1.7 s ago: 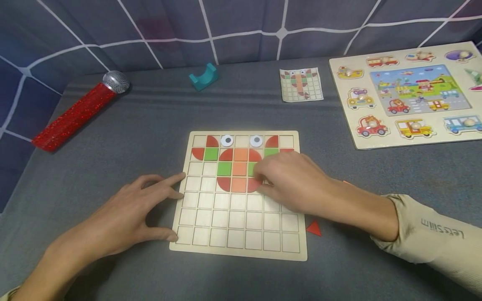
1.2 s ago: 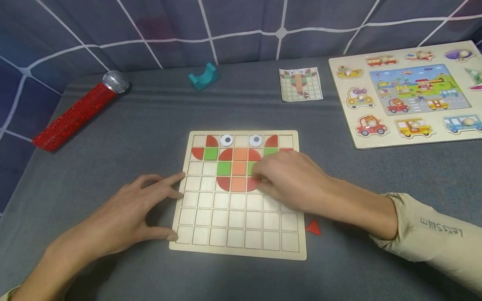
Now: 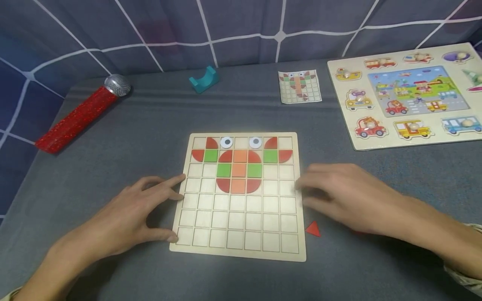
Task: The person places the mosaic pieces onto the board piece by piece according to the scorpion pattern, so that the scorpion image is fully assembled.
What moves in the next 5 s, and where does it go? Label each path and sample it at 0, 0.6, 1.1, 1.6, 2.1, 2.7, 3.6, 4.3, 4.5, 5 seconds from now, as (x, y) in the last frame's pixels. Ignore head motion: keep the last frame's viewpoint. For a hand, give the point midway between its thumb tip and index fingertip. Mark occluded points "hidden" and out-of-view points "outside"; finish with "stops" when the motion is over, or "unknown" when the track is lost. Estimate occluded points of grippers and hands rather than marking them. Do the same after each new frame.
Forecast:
orange square tile: (345, 188) (345, 188) (346, 191) (338, 189) (284, 194) (235, 203) stops
right hand: (300, 201) (342, 204) (341, 194) (335, 192) (280, 198) (242, 206) (240, 210) (248, 209) (266, 213) (314, 217)

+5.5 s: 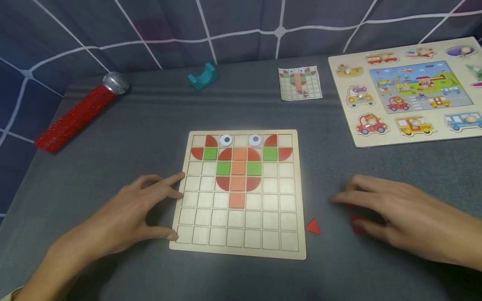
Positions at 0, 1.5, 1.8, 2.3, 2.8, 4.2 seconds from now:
red quarter-circle tile: (356, 225) (323, 222) (290, 219) (238, 220) stops
right hand: (342, 219) (318, 229) (283, 226) (244, 231) (243, 225) (250, 218)

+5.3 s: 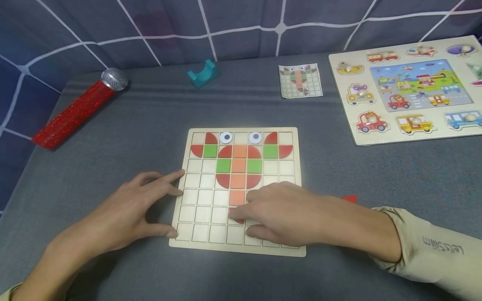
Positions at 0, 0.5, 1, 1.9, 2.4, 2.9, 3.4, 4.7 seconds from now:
red triangle tile: (312, 225) (312, 225) (312, 225) (313, 224) (300, 220) (253, 220) (249, 223) (252, 219)
right hand: (240, 231) (265, 222) (300, 227) (304, 228) (294, 225) (250, 224) (246, 227) (283, 215)

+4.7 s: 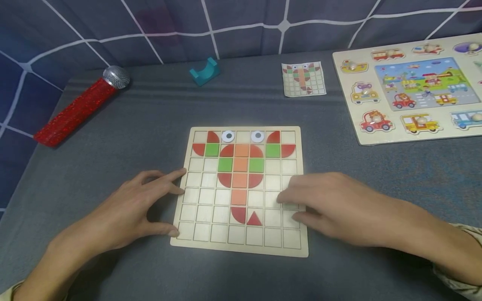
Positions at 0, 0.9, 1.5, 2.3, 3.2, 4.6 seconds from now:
red triangle tile: hidden (353, 202) (319, 210) (254, 239) (250, 235) (252, 236)
left hand: (181, 214) (181, 212) (181, 212) (182, 212) (181, 213) (156, 173)
right hand: (286, 215) (346, 206) (313, 218) (250, 238) (246, 235) (264, 201)

